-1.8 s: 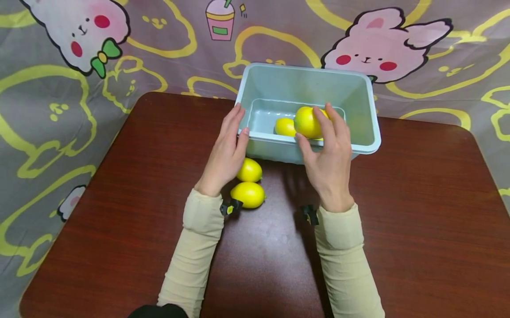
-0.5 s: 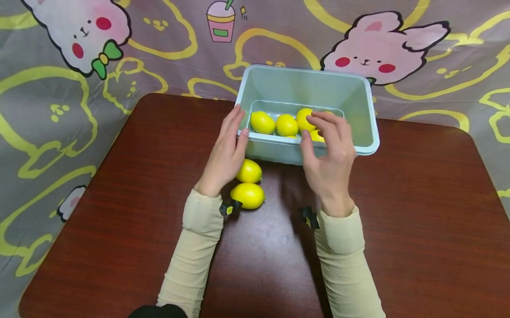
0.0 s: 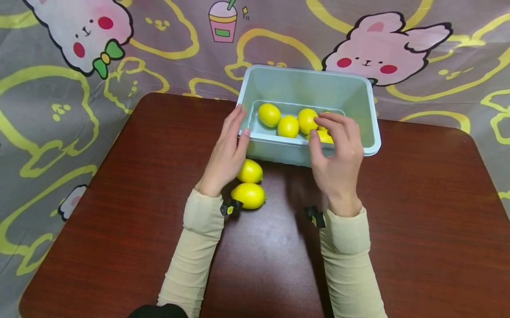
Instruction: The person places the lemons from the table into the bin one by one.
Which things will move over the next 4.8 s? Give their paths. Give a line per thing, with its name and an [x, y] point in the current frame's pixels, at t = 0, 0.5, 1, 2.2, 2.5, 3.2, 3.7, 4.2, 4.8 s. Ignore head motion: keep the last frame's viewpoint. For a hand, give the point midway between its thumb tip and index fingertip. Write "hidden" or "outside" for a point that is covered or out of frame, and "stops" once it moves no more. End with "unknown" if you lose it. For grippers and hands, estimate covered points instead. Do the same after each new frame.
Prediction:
yellow lemon: [249, 196] [249, 196] [249, 196] [247, 196] [250, 197] [261, 205] [263, 202] [267, 202] [272, 198]
left hand: [247, 120] [246, 119] [249, 131] [250, 199] [254, 202] [266, 206] [266, 204] [271, 205] [276, 200]
right hand: [317, 122] [373, 122] [366, 127] stops

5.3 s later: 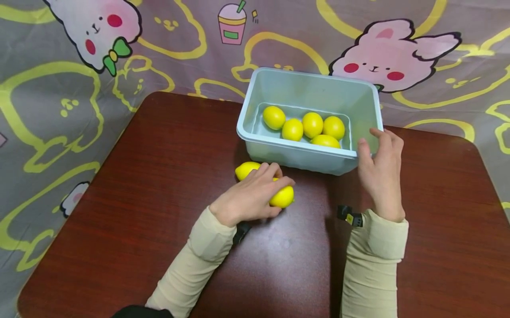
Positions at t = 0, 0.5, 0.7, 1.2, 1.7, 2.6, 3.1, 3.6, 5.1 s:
yellow lemon: [279, 194] [283, 187] [285, 183] [284, 168] [283, 159] [268, 133] [264, 131] [267, 126] [277, 137]
left hand: [286, 198] [290, 190] [292, 186] [290, 170] [286, 161] [270, 137] [267, 136] [271, 130] [269, 118]

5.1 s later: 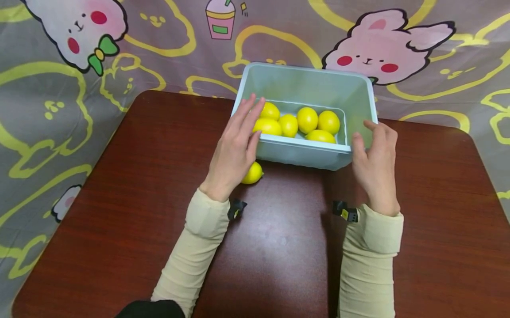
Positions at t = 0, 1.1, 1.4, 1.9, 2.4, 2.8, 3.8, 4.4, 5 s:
yellow lemon: [249, 172] [249, 172] [249, 172] [249, 172] [249, 173] [252, 177] [257, 184] stops
left hand: [260, 115] [259, 142] [261, 161] [259, 172] [254, 175] [255, 179] [260, 186] stops

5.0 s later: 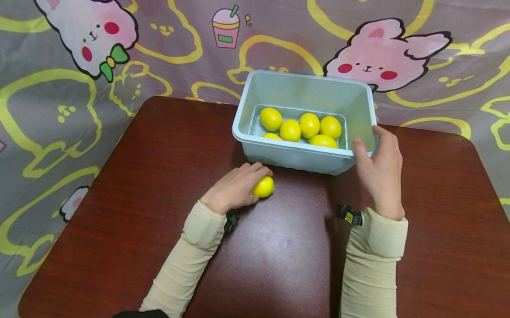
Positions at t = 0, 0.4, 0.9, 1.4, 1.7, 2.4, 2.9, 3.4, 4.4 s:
yellow lemon: [261, 186] [260, 184] [261, 182] [262, 180] [267, 180] [271, 176] [265, 137] [266, 121] hidden
left hand: [263, 187] [264, 185] [264, 183] [267, 183] [272, 181] [277, 175] [268, 138] [268, 122] unknown

